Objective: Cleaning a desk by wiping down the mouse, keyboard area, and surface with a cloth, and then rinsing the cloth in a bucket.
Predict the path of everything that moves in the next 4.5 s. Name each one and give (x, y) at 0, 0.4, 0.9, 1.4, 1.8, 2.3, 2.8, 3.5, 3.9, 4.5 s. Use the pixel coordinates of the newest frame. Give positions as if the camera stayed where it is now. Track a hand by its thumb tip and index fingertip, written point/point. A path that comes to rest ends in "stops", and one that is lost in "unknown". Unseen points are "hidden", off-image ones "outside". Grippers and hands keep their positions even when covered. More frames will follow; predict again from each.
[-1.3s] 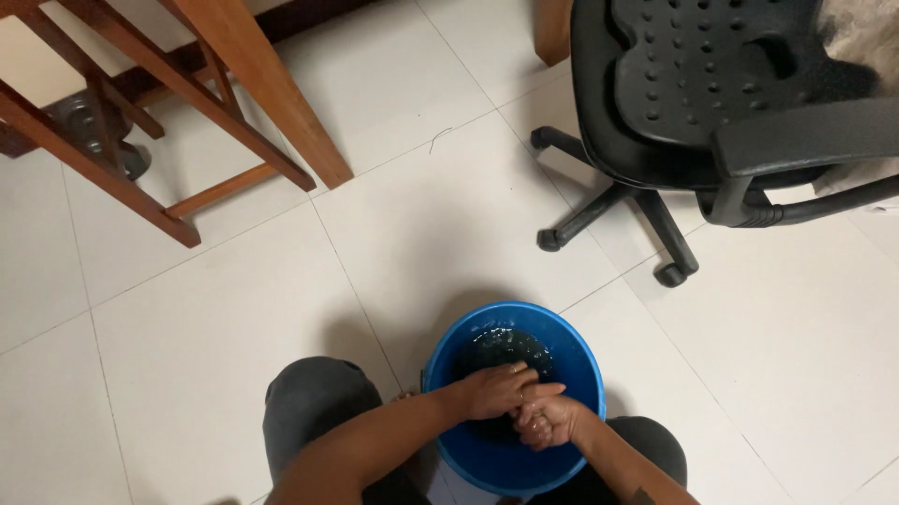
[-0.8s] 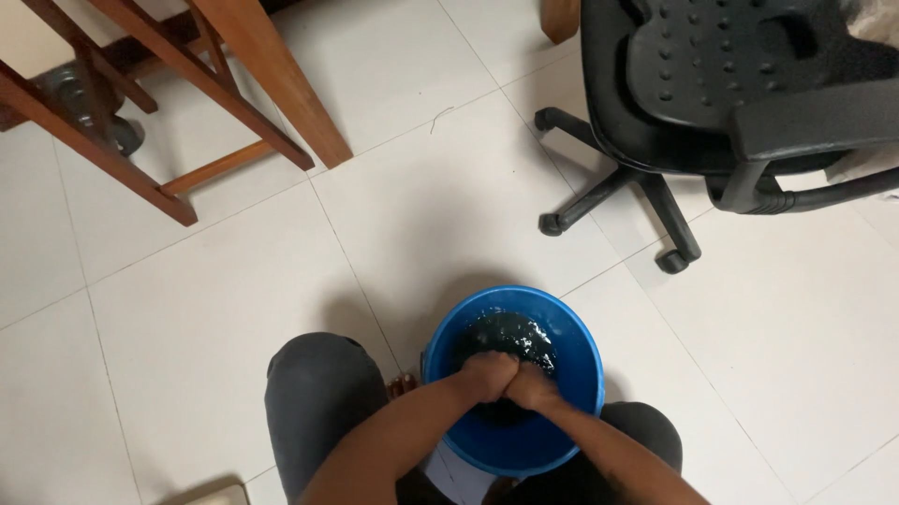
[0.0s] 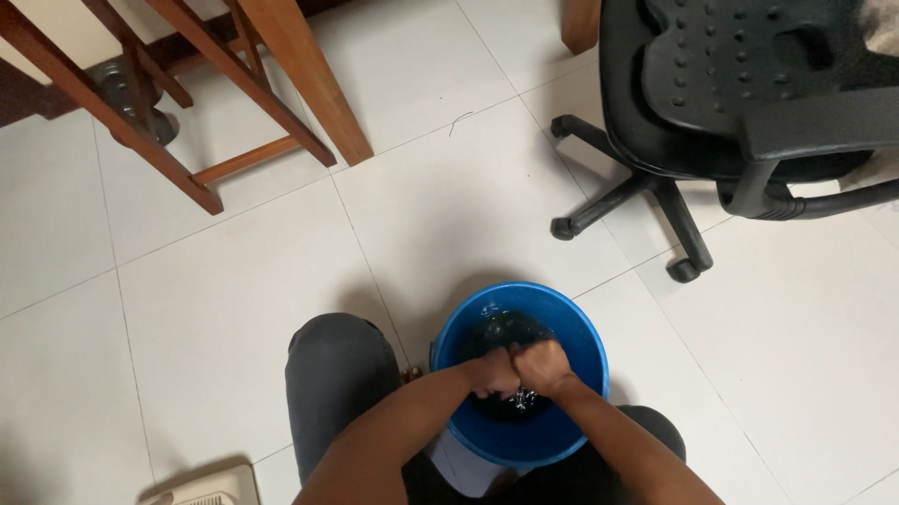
olive green cloth: (499, 386) (510, 385) (526, 384) (542, 383) (534, 381) (561, 337) (651, 191) outside outside outside
left hand: (509, 400)/(509, 390) (526, 413)/(518, 390) (519, 401)/(520, 372) (525, 354)/(526, 361) (539, 351)/(527, 338) (552, 331)/(566, 316) unknown
right hand: (520, 355)/(520, 357) (519, 359)/(532, 367) (529, 370)/(533, 365) (531, 356)/(534, 360) (539, 364)/(535, 353) (557, 349)/(566, 332) (606, 423)/(569, 413) outside unknown

